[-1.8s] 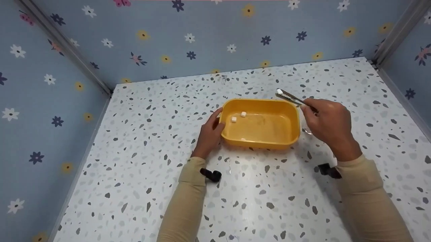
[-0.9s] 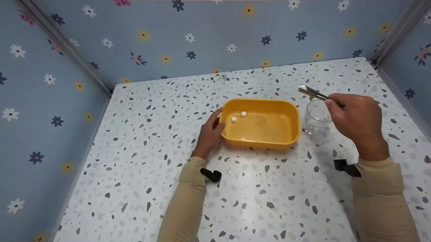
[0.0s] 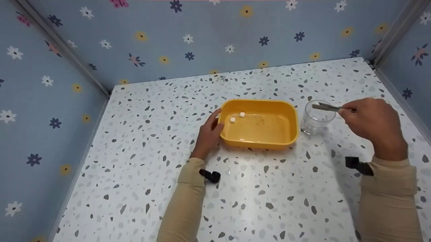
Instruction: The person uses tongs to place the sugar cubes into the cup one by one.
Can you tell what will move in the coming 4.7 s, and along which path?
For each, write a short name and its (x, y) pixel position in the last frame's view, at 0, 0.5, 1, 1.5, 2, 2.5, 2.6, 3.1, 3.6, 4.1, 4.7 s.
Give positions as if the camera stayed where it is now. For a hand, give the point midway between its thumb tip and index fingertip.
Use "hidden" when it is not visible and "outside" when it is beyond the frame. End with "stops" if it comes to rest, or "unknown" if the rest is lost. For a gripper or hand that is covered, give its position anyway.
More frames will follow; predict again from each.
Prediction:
metal tongs: (330, 108) (329, 113) (328, 109) (322, 103) (300, 108) (286, 114) (283, 116) (267, 120) (262, 118) (254, 116) (254, 117)
right hand: (335, 108) (336, 113) (334, 111) (324, 106) (302, 109) (288, 115) (284, 117) (268, 123) (263, 121) (254, 118) (253, 119)

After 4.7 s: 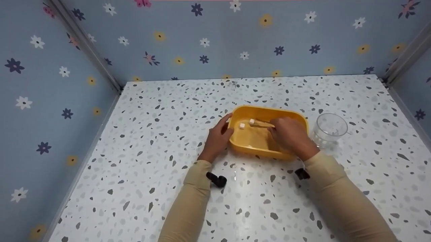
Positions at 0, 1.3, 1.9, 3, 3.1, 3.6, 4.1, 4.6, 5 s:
metal tongs: (264, 124) (261, 124) (263, 124) (267, 125) (267, 125) (273, 127) (279, 127) (287, 124) (294, 122)
white sugar cube: (252, 121) (252, 121) (254, 121) (257, 120) (257, 120) (263, 122) (268, 122) (276, 118) (282, 116)
right hand: (263, 126) (264, 130) (266, 129) (269, 129) (270, 129) (275, 131) (282, 129) (290, 126) (297, 123)

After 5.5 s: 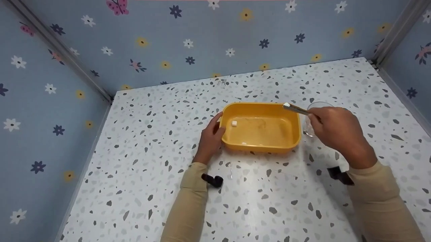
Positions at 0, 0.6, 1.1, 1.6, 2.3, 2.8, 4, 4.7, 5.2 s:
metal tongs: (298, 110) (321, 108) (330, 113) (329, 116) (328, 116) (329, 111) (306, 113) (288, 118) (280, 121)
right hand: (304, 111) (328, 110) (337, 112) (335, 115) (334, 115) (337, 113) (310, 115) (293, 120) (285, 123)

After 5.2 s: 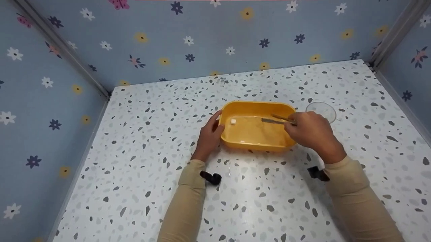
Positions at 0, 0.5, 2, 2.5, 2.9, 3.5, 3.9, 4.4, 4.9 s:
metal tongs: (279, 120) (266, 120) (244, 122) (244, 124) (243, 125) (242, 126) (242, 126) stops
right hand: (283, 122) (269, 123) (245, 126) (245, 128) (244, 128) (245, 129) (245, 129) (247, 128) (250, 127)

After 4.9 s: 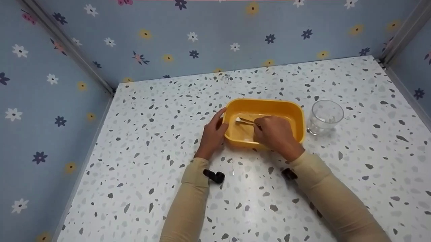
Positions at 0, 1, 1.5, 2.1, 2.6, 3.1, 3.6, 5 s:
metal tongs: (249, 122) (259, 124) (265, 124) (272, 123) (275, 122) (281, 119) (286, 117) (333, 106)
white sugar cube: (238, 119) (249, 121) (254, 121) (259, 119) (263, 117) (268, 113) (273, 110) (318, 98)
right hand: (254, 126) (264, 127) (270, 126) (274, 125) (279, 125) (285, 122) (290, 119) (340, 110)

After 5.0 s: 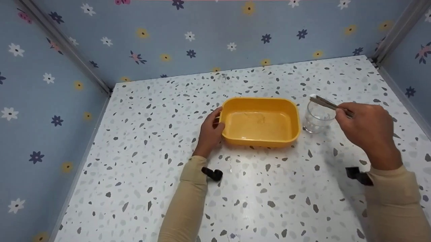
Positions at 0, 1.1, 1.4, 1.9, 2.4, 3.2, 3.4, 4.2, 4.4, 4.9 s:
metal tongs: (328, 104) (331, 113) (331, 114) (331, 111) (323, 109) (310, 128) (312, 133) (313, 135) (316, 136) (314, 142)
right hand: (335, 107) (339, 118) (338, 119) (347, 121) (329, 111) (314, 131) (316, 135) (319, 139) (323, 140) (319, 144)

